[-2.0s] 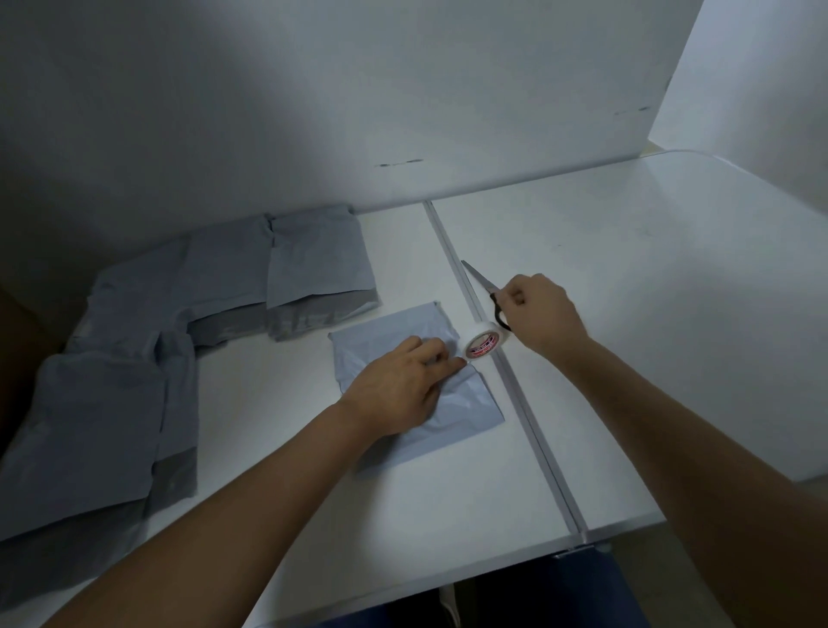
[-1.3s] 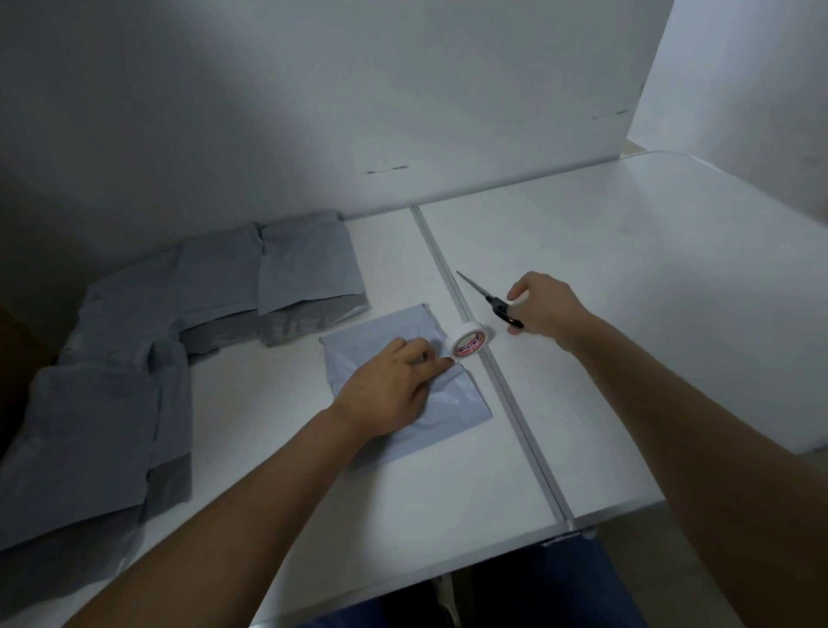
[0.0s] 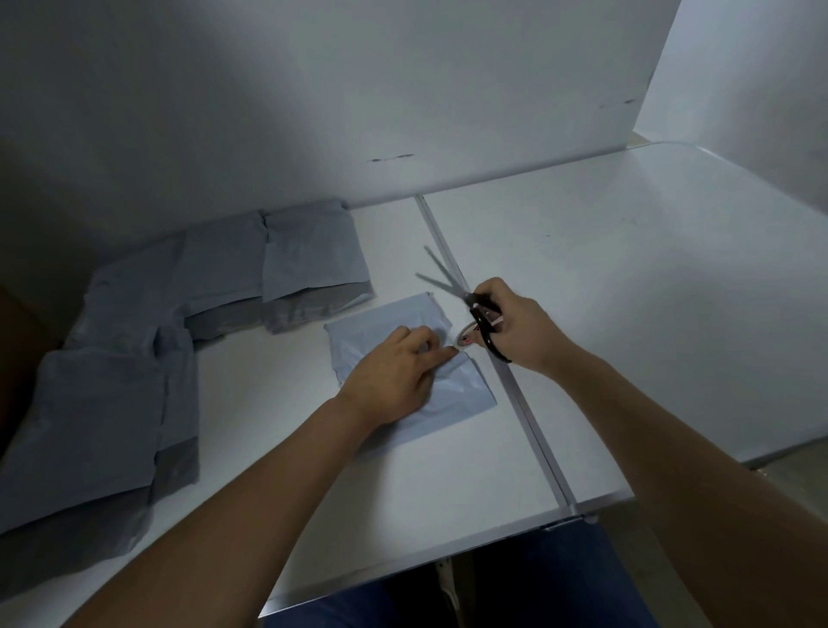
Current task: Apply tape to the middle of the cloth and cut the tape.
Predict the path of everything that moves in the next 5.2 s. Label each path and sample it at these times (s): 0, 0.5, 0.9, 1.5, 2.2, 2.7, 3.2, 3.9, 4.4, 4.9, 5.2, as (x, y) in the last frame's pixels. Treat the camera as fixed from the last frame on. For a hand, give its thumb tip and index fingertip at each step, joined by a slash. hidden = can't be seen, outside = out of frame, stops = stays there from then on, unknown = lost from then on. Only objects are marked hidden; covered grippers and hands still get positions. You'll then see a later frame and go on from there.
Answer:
black-handled scissors: (471, 300) (479, 291) (486, 285) (529, 314) (555, 385) (517, 385) (528, 382) (519, 387) (509, 383) stops
white tape roll: (468, 334) (478, 328) (480, 322) (479, 329) (479, 329) (479, 329) (479, 329) (474, 318) stops
left hand: (430, 367)/(451, 347) (433, 368)/(448, 349) (435, 368)/(448, 349) (431, 369)/(452, 350) (434, 370)/(449, 353) (426, 366)/(447, 347) (432, 347)/(442, 313) (468, 321)/(467, 329) (471, 309)/(460, 336) (467, 308)/(467, 329) (467, 310)/(465, 332)
right hand: (474, 335)/(475, 301) (496, 323)/(489, 294) (501, 310)/(501, 287) (515, 325)/(522, 340) (545, 402)/(554, 424) (499, 399)/(531, 425) (508, 394)/(524, 417) (506, 402)/(531, 424) (496, 394)/(521, 418) stops

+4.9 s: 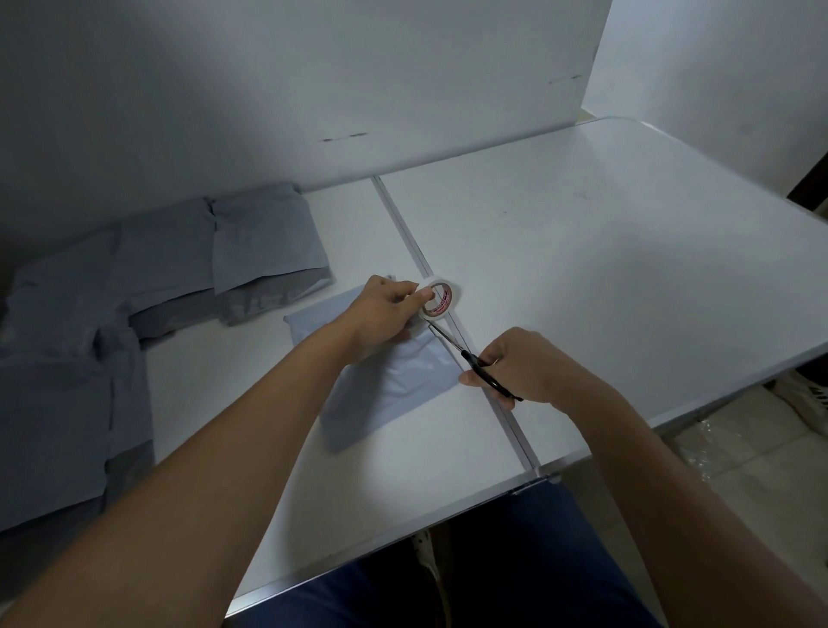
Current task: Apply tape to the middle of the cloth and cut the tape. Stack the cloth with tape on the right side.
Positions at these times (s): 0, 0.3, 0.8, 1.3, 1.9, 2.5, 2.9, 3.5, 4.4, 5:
black-handled scissors: (471, 359) (472, 358) (487, 319) (468, 283) (459, 287) stops
white tape roll: (436, 298) (436, 298) (390, 246) (360, 266) stops
gray cloth-like bag: (375, 361) (375, 361) (375, 361) (375, 361) (375, 361) (375, 361) (375, 361) (362, 355) (346, 360) (415, 237)
left hand: (428, 288)/(429, 309) (428, 289)/(428, 311) (377, 243)/(392, 255) (348, 269)/(355, 263) (384, 367)/(389, 338) (384, 381)/(381, 342) (309, 419)/(299, 374) (318, 354)/(313, 379) (295, 356)/(310, 363) (355, 219)/(365, 227)
right hand: (458, 371)/(484, 388) (459, 370)/(487, 386) (473, 337)/(486, 347) (476, 292)/(494, 294) (418, 330)/(402, 308) (392, 381)/(415, 327) (391, 375)/(420, 326) (390, 375)/(415, 322) (393, 333)/(390, 344) (454, 192)/(449, 208)

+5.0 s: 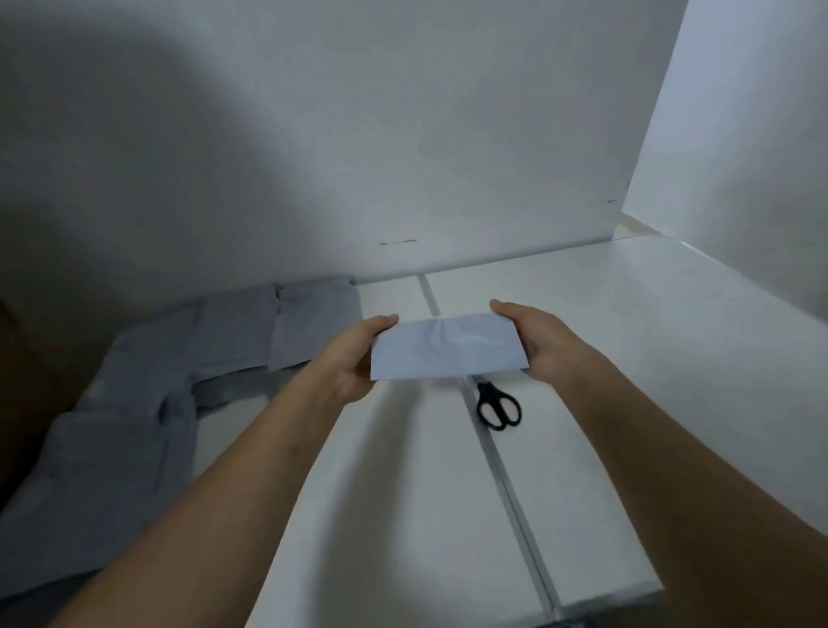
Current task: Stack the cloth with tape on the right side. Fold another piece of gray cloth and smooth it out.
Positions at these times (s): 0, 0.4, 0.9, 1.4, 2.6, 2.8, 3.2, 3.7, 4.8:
gray cloth-like bag: (448, 344) (510, 272) (531, 301) (527, 279) (515, 288) stops
gray cloth-like bag: (314, 329) (314, 329) (314, 329) (314, 329) (348, 421) (347, 426) (366, 492) (366, 475) (355, 441)
left hand: (397, 323)/(405, 330) (476, 255)/(481, 262) (495, 308)/(478, 326) (460, 291)/(452, 314) (342, 427)/(341, 444) (339, 458)/(340, 420) (339, 454)/(344, 438) (350, 485)/(354, 459) (305, 481)/(298, 467)
right hand: (487, 306)/(482, 318) (537, 246)/(531, 258) (497, 309)/(499, 297) (489, 285)/(496, 273) (384, 403)/(363, 387) (353, 460)/(359, 419) (362, 451)/(357, 431) (390, 453)/(379, 437) (414, 455)/(421, 417)

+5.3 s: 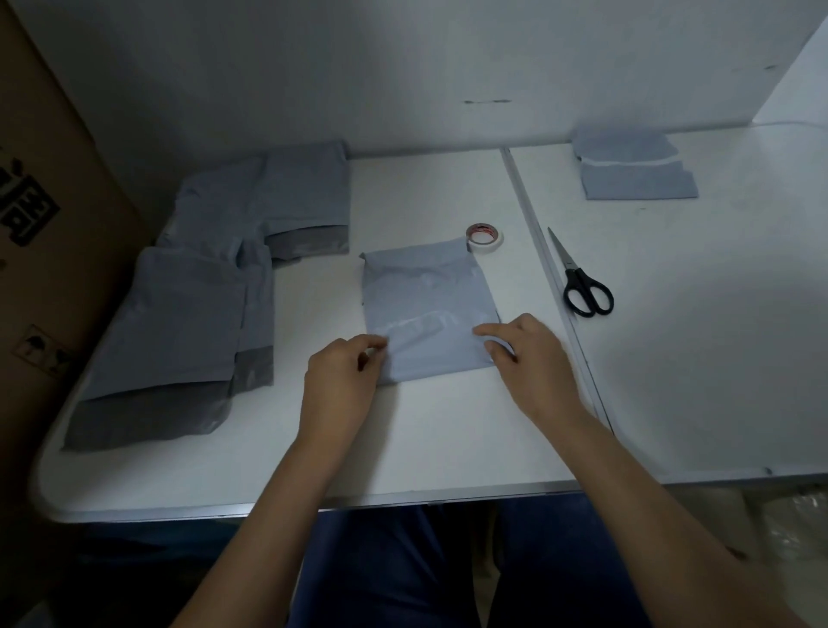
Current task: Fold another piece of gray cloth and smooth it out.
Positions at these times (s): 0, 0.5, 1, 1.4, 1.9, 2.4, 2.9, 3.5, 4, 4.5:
left hand: (377, 348)/(385, 337) (378, 344)/(372, 318) (368, 353)/(379, 338) (368, 352)/(380, 331) (370, 358)/(377, 333) (374, 367)/(418, 319) (395, 365)/(426, 327) (396, 370)/(428, 326) (397, 365)/(424, 324) (383, 370)/(423, 325)
right hand: (492, 339)/(476, 328) (491, 329)/(475, 310) (496, 337)/(480, 313) (506, 344)/(482, 313) (507, 352)/(492, 313) (514, 362)/(497, 320) (440, 367)/(411, 332) (422, 373)/(460, 318) (424, 348)/(436, 309) (459, 356)/(481, 316)

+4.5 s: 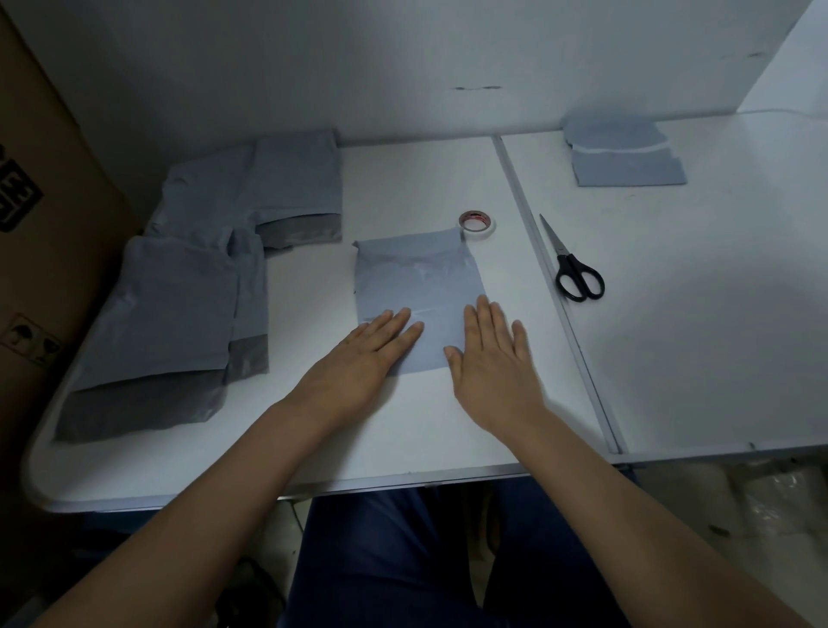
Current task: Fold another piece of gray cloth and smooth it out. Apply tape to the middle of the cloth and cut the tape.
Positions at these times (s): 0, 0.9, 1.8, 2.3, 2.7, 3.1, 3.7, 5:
white tape roll: (476, 223) (476, 223) (476, 223) (476, 223) (476, 223) (476, 223) (450, 223) (427, 271)
left hand: (378, 356)/(417, 310) (375, 344)/(403, 315) (359, 395)/(382, 363) (360, 394)/(384, 365) (373, 334)/(396, 326) (369, 286)/(394, 282) (436, 220)/(440, 192) (403, 264)/(413, 228)
right hand: (454, 341)/(474, 301) (451, 385)/(433, 361) (460, 384)/(434, 356) (512, 364)/(496, 340) (513, 254)/(498, 240) (483, 244)/(476, 233) (465, 213)/(452, 222) (423, 261)/(421, 289)

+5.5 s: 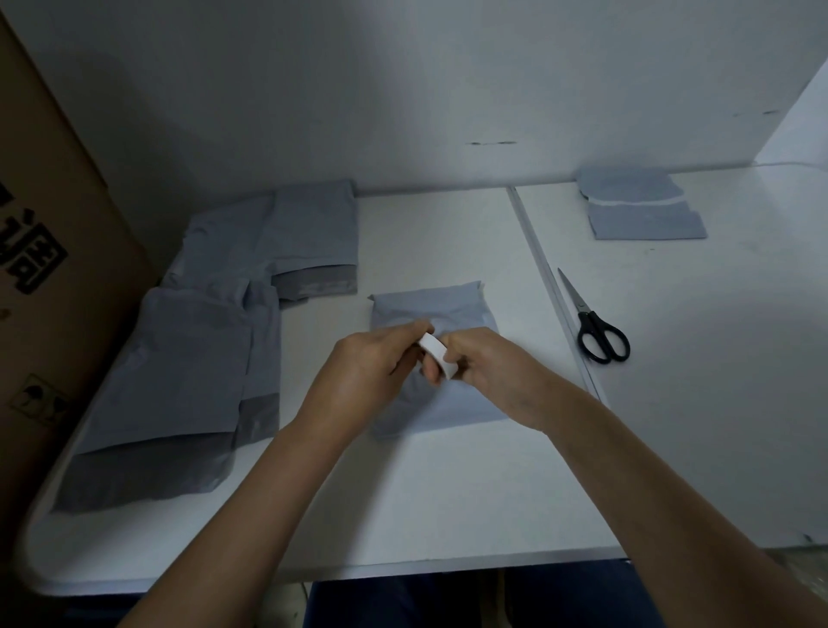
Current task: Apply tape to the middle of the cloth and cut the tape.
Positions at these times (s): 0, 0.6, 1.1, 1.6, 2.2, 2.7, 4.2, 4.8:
white tape roll: (437, 355) (430, 355) (431, 352) (413, 333) (431, 320) (433, 308) (443, 326) (424, 344)
left hand: (417, 343)/(424, 350) (402, 352)/(418, 342) (394, 363)/(422, 331) (391, 334)/(403, 295) (402, 320)/(402, 324) (394, 305)/(387, 309) (387, 332)/(392, 340) (383, 355)/(380, 363)
right hand: (447, 364)/(435, 383) (423, 363)/(414, 371) (437, 366)/(419, 366) (417, 352)/(404, 344) (425, 336)/(414, 315) (422, 314)/(416, 307) (435, 300)/(446, 330) (419, 322)/(434, 347)

